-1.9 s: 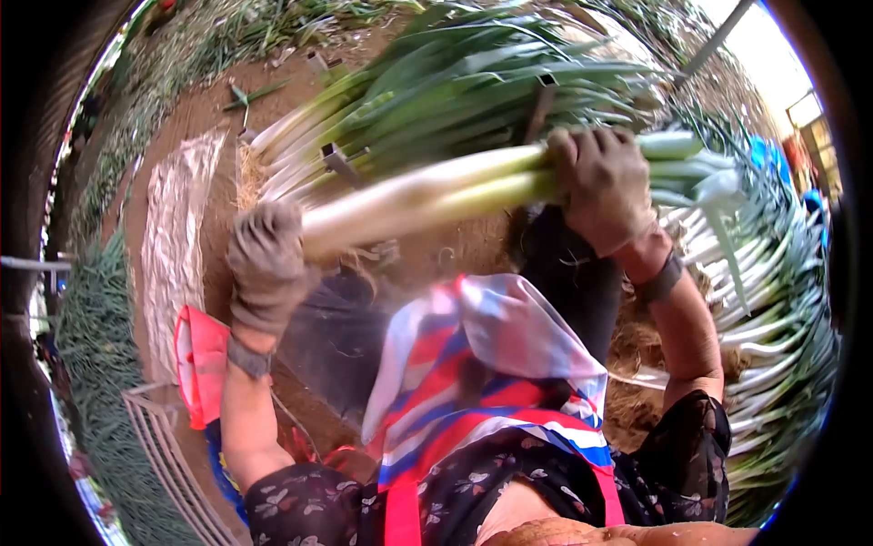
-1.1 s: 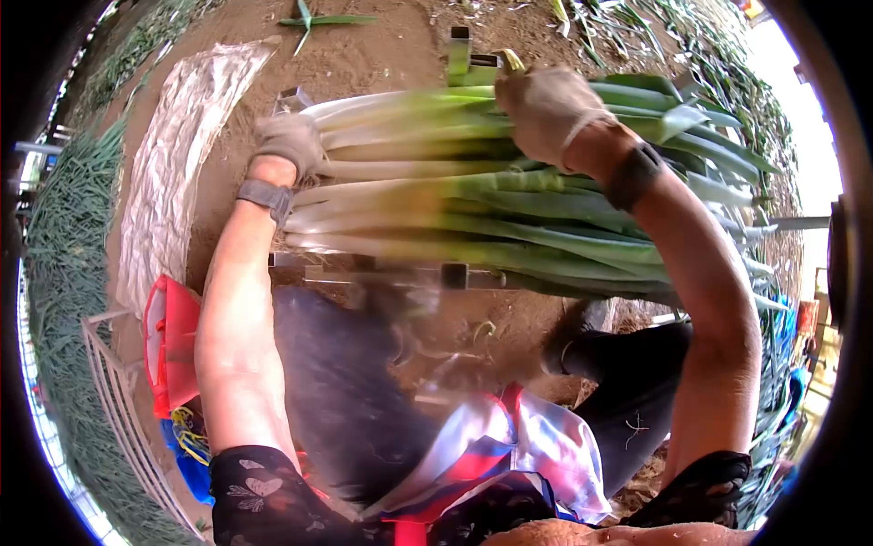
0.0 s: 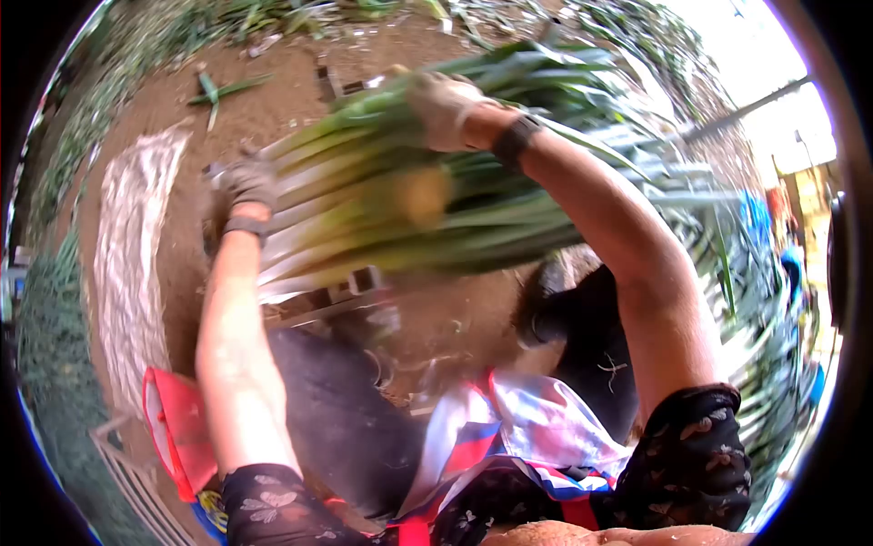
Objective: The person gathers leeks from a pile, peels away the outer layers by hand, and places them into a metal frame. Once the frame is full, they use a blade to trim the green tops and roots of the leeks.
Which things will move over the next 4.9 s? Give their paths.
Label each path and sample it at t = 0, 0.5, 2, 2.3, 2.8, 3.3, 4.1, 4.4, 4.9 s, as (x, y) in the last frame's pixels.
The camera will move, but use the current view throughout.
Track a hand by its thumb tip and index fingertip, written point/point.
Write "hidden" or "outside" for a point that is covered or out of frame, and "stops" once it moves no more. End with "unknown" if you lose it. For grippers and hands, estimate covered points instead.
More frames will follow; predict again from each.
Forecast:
pair of leeks: hidden hidden (717, 383) (715, 391) (692, 407) (661, 368) (643, 167) (396, 183) (376, 205)
left hand: (261, 165)/(250, 158) (245, 208)/(231, 187) (668, 472)/(692, 423) (649, 462)/(681, 411) (643, 480)/(640, 472) (553, 452)/(555, 411) (437, 408)/(423, 383) (392, 378)/(380, 368) (287, 285)/(281, 253)
right hand: (417, 124)/(424, 105) (680, 370)/(681, 367) (656, 435)/(659, 427) (653, 433)/(659, 424) (672, 390)/(677, 383) (681, 374)/(686, 368) (704, 204)/(705, 194) (420, 178)/(423, 168) (374, 205)/(364, 182)

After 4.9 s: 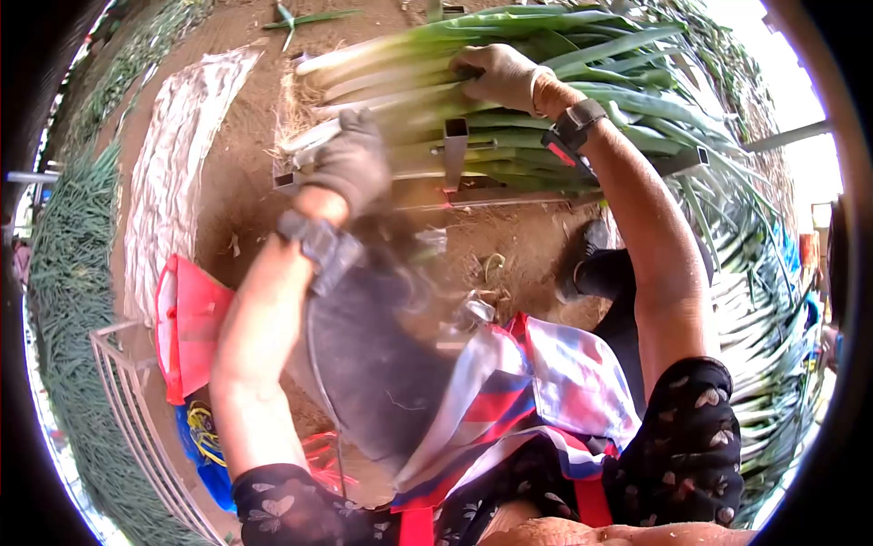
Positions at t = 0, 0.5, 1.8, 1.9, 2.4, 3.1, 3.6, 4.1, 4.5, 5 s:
pair of leeks, one thick and one thin: hidden hidden hidden hidden (683, 449) (708, 467) (727, 471) (730, 467) (666, 369) (664, 395)
left hand: (353, 164)/(355, 133) (337, 138)/(344, 120) (332, 150)/(330, 148) (325, 152)/(320, 151) (408, 200)/(391, 166) (668, 382)/(678, 364) (688, 473)/(705, 449) (703, 451)/(706, 446) (658, 318)/(674, 286) (537, 350)/(565, 327)
right hand: (464, 88)/(456, 71) (515, 102)/(505, 93) (699, 237)/(709, 211) (741, 318)/(747, 309) (653, 433)/(645, 433) (678, 454)/(675, 447) (699, 452)/(700, 444) (715, 466)/(709, 459) (702, 435)/(709, 435) (671, 407)/(685, 394)

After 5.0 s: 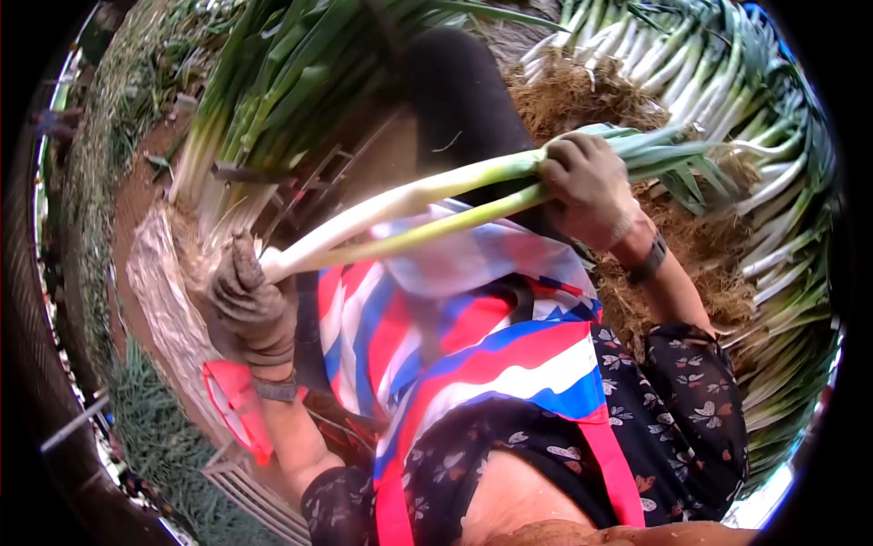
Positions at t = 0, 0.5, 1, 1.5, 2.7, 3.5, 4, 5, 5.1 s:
pair of leeks, one thick and one thin: (477, 191) (441, 190) (470, 171) (393, 172) (217, 117) (208, 115) (203, 120) hidden hidden
left hand: (282, 254)/(244, 235) (295, 255)/(280, 234) (191, 259)/(204, 252) (225, 227)/(210, 182) (189, 188)/(182, 186) (176, 184)/(174, 179) (175, 187)/(168, 185) (191, 188)/(180, 182) (193, 194)/(183, 186)
right hand: (553, 193)/(546, 168) (552, 164)/(523, 124) (605, 132)/(592, 119) (622, 110)/(606, 86) (239, 70)/(230, 64) (232, 59)/(231, 62) (215, 79)/(219, 71) (227, 75)/(226, 71) (215, 93)/(213, 85)

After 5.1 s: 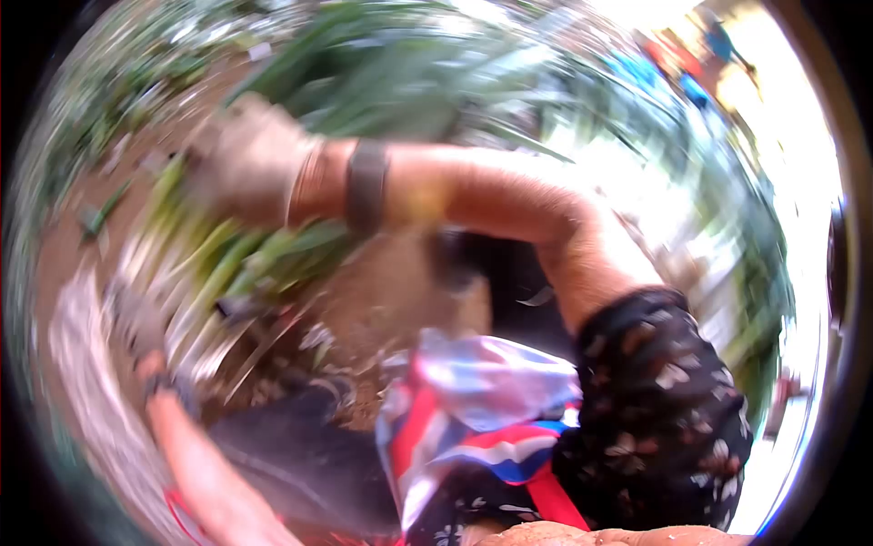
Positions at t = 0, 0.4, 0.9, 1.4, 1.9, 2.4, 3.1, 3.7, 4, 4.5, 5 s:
pair of thick leeks: hidden hidden (709, 209) (711, 219) (700, 220) (702, 267) (680, 264) (640, 279) (631, 296) (315, 133) (176, 191)
left hand: (141, 298)/(128, 284) (141, 352)/(125, 338) (356, 371)/(332, 357) (436, 363)/(422, 343) (522, 337)/(524, 320) (659, 347)/(662, 308) (630, 363)/(615, 347) (529, 426)/(531, 385) (467, 442)/(472, 395) (167, 334)/(152, 321) (178, 275)/(165, 291)
right hand: (227, 185)/(224, 169) (664, 296)/(668, 291) (686, 226)/(697, 227) (686, 233)/(696, 244) (663, 243)/(668, 237) (666, 293)/(651, 285) (661, 266)/(680, 244) (625, 270)/(630, 227) (635, 265)/(641, 244) (411, 65)/(383, 45) (212, 181)/(212, 140)

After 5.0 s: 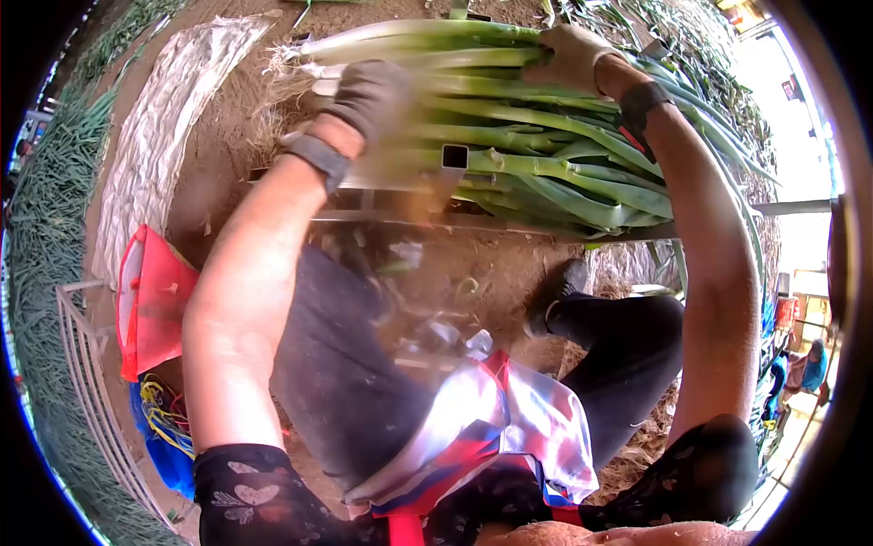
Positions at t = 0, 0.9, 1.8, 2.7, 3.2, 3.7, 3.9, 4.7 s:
pair of thick leeks: (491, 48) (502, 77) (496, 60) (447, 149) (544, 166) (516, 161) (514, 160) hidden
left hand: (410, 93)/(384, 90) (407, 89)/(407, 88) (371, 115)/(356, 61) (363, 150)/(364, 149) (354, 155)/(356, 152) (356, 149)/(355, 152) (360, 148)/(357, 153) (273, 97)/(245, 123)
right hand: (530, 76)/(548, 55) (561, 93)/(564, 62) (576, 68)/(554, 41) (517, 170)/(521, 135) (623, 169)/(642, 167) (726, 181)/(724, 192) (714, 205)/(727, 210) (497, 191)/(495, 139)

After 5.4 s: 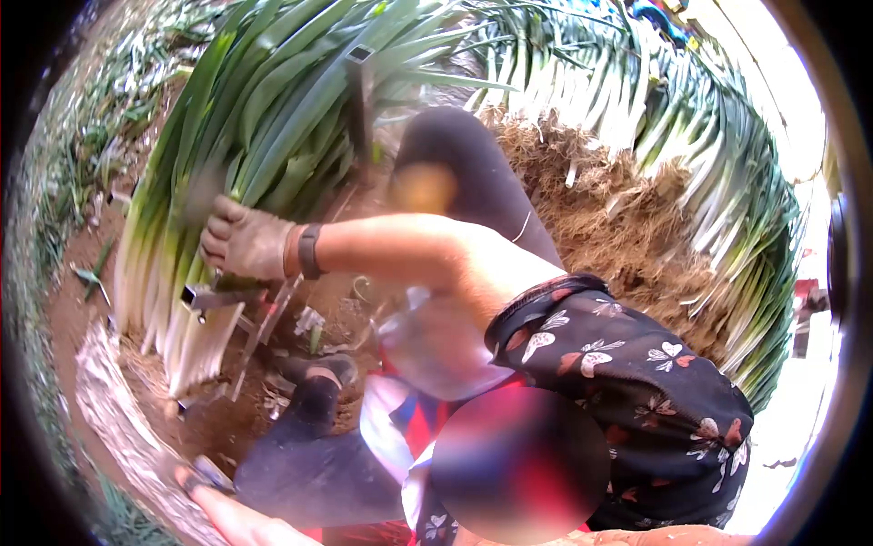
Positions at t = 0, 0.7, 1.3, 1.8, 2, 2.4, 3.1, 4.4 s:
bunch of several leeks: hidden hidden (565, 68) (580, 71) (586, 80) (579, 84) (584, 69) (438, 272)
left hand: (165, 428)/(164, 437) (199, 425)/(192, 431) (352, 296)/(347, 293) (433, 222)/(432, 211) (557, 168)/(558, 150) (582, 170)/(568, 166) (537, 159)/(541, 143) (313, 400)/(306, 412)
right hand: (234, 252)/(218, 250) (476, 71)/(477, 55) (541, 87)/(560, 77) (555, 94)/(563, 97) (566, 111)/(566, 116) (551, 132)/(546, 135) (537, 135)/(508, 136) (481, 194)/(462, 182)

